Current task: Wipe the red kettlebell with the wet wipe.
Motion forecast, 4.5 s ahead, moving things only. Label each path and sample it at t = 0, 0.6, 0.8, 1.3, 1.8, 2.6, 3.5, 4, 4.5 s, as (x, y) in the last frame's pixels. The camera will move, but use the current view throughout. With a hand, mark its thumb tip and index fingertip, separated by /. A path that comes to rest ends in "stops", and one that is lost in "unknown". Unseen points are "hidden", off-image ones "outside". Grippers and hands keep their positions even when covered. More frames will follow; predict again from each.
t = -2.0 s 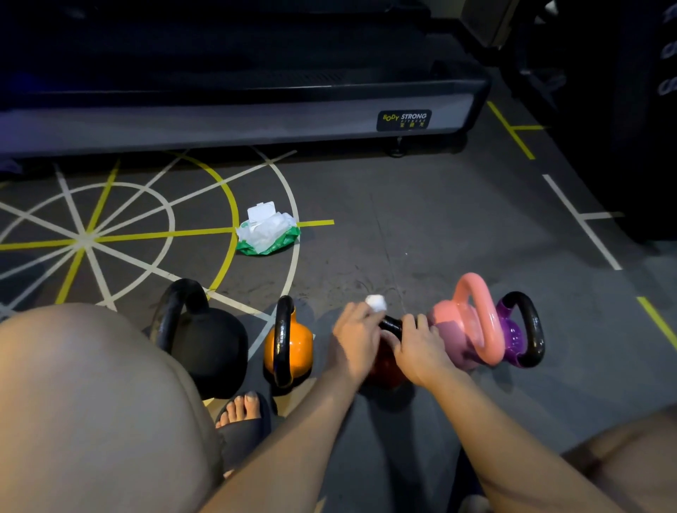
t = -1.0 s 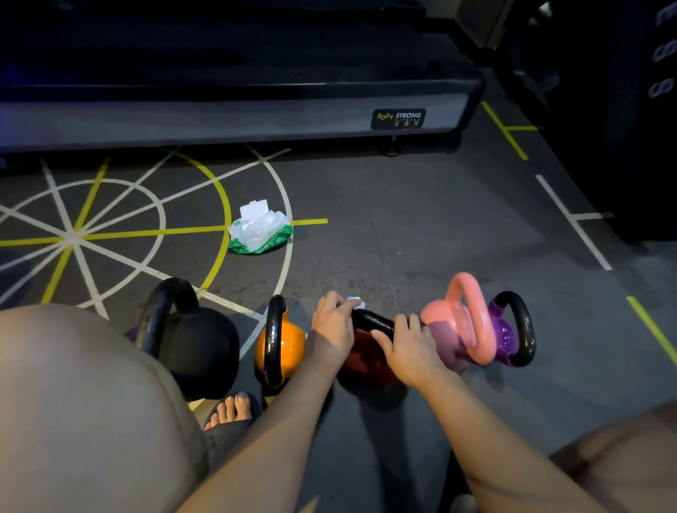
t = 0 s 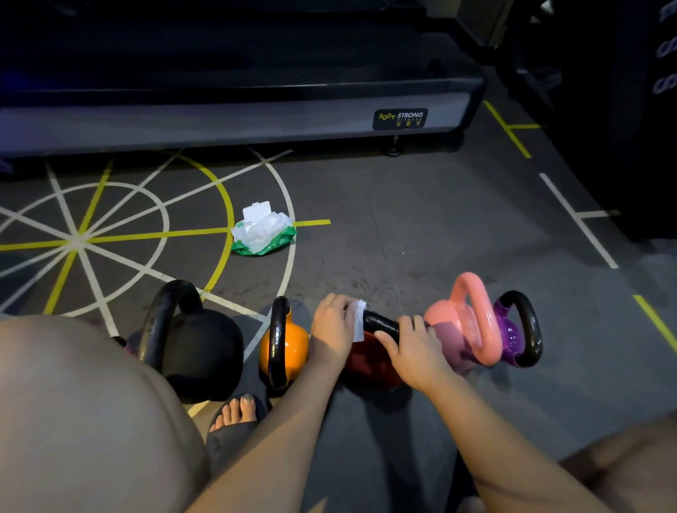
white wet wipe: (359, 318) (352, 319) (350, 312) (345, 310) (377, 310) (337, 333) (339, 331) (340, 330) (372, 309)
left hand: (353, 304)/(356, 306) (349, 313)/(345, 301) (344, 308)/(352, 302) (336, 312)/(344, 308) (372, 305)/(375, 303) (337, 331)/(346, 326) (338, 330)/(346, 329) (336, 316)/(338, 318) (364, 319)/(372, 311)
right hand: (380, 332)/(399, 330) (380, 331)/(400, 328) (380, 331)/(398, 327) (381, 329)/(396, 326) (381, 332)/(396, 327) (380, 326)/(395, 321) (382, 329)/(394, 323) (381, 329)/(394, 324) (386, 349)/(412, 306)

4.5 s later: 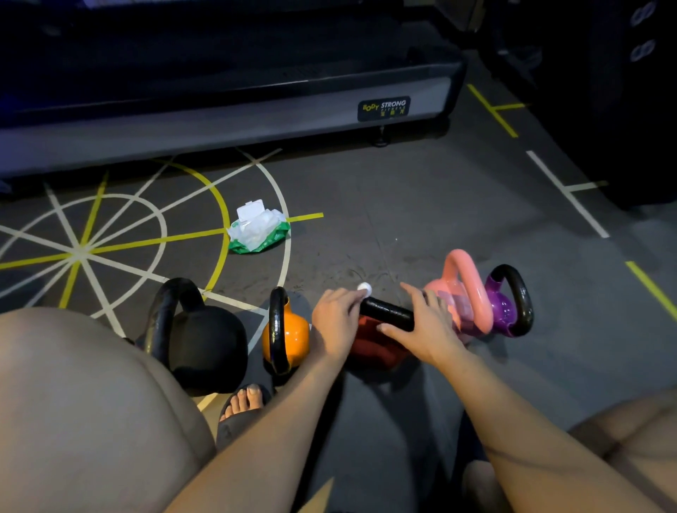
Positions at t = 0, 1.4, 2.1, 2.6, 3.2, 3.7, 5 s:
white wet wipe: (364, 290) (418, 320) (432, 339) (432, 341) (406, 298) (411, 318) (388, 355)
left hand: (357, 300)/(364, 292) (379, 311)/(372, 291) (378, 311)/(373, 292) (378, 312)/(374, 292) (379, 311)/(365, 287) (404, 302)/(333, 302) (383, 332)/(374, 296)
right hand: (380, 327)/(403, 284) (417, 325)/(417, 320) (431, 355)/(436, 341) (437, 354)/(431, 341) (413, 307)/(404, 298) (417, 325)/(405, 318) (385, 360)/(374, 363)

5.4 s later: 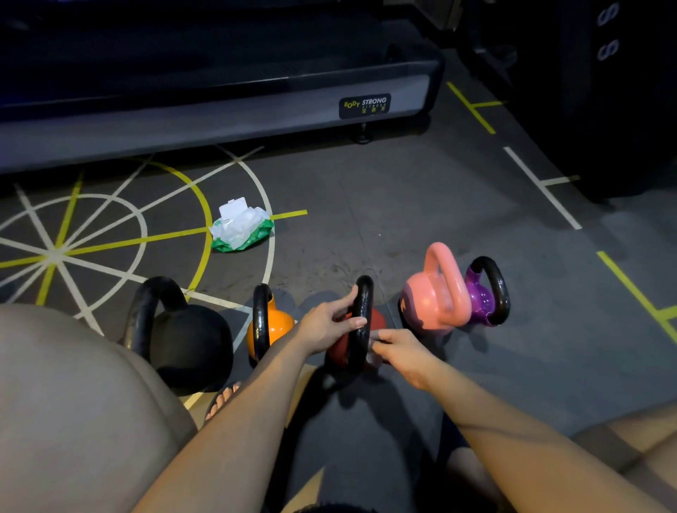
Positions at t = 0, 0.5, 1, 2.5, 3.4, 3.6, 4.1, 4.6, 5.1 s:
white wet wipe: (373, 341) (373, 342) (373, 342) (375, 353) (374, 339) (375, 347) (379, 322) (380, 317) (378, 326)
right hand: (372, 349)/(359, 347) (367, 349)/(352, 346) (373, 350)/(359, 346) (373, 354)/(356, 348) (367, 333)/(355, 333) (371, 344)/(357, 341) (377, 319)/(364, 314) (378, 310)/(367, 309) (375, 321)/(361, 317)

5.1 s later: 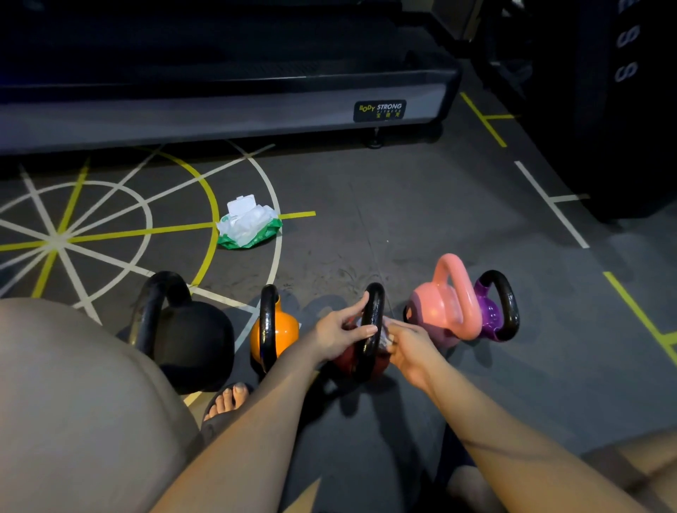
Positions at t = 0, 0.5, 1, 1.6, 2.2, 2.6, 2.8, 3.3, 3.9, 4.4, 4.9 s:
white wet wipe: (386, 335) (387, 319) (385, 334) (389, 304) (387, 307) (388, 322) (378, 317) (353, 307) (355, 307) (357, 306) (392, 299)
left hand: (378, 332)/(368, 298) (369, 333)/(363, 298) (378, 333)/(344, 295) (388, 352)/(361, 296) stops
right hand: (383, 330)/(370, 325) (384, 313)/(371, 309) (382, 307)/(364, 320) (385, 306)/(380, 304) (387, 299)/(380, 298) (395, 321)/(386, 316) (374, 315)/(374, 319) (378, 313)/(368, 309) (384, 321)/(371, 320) (385, 309)/(371, 308) (378, 302)/(369, 301)

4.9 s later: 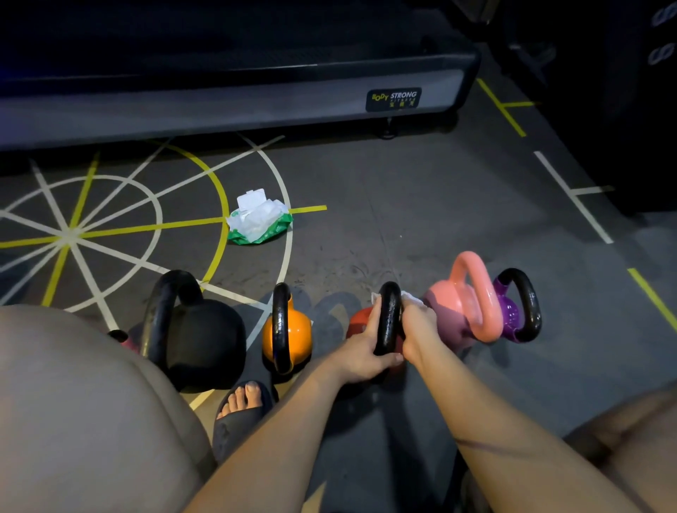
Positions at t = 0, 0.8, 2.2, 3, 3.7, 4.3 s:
red kettlebell with black handle: (381, 327) (382, 328) (382, 343) (393, 331) (397, 327) (397, 324)
white wet wipe: (408, 299) (403, 319) (443, 353) (435, 321) (434, 334) (442, 324)
left hand: (403, 357)/(378, 292) (404, 364)/(380, 297) (374, 343)/(404, 323) (418, 343)/(390, 306) (412, 324)/(402, 299) (409, 319)/(403, 296)
right hand: (394, 302)/(384, 301) (405, 295)/(384, 308) (436, 329)/(431, 347) (448, 317)/(441, 333) (423, 348)/(430, 326) (417, 322)/(423, 321)

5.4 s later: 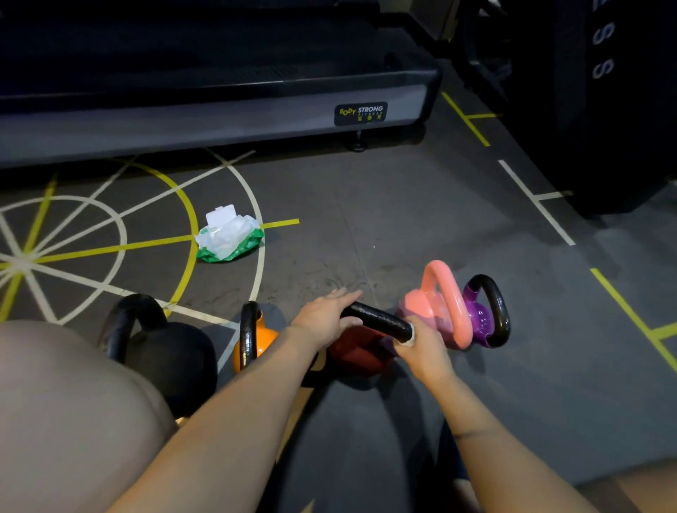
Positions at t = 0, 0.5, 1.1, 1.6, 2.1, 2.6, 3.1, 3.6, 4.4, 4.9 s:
white wet wipe: (408, 336) (407, 338) (404, 340) (383, 339) (360, 338) (381, 322) (357, 304) (372, 325) (353, 324) (376, 325)
left hand: (361, 317)/(358, 286) (359, 317)/(357, 287) (361, 320)/(358, 286) (346, 321)/(358, 283) (336, 315)/(350, 277) (336, 318)/(351, 280) (337, 321)/(332, 289) (337, 325)/(339, 302) (319, 336)/(319, 293) (363, 340)/(360, 315)
right hand: (386, 343)/(398, 338) (373, 334)/(372, 310) (401, 372)/(399, 320) (381, 329)/(385, 321) (351, 342)/(365, 295) (383, 338)/(391, 324) (360, 325)/(363, 304) (376, 332)/(383, 319) (348, 349)/(367, 275) (392, 333)/(383, 314)

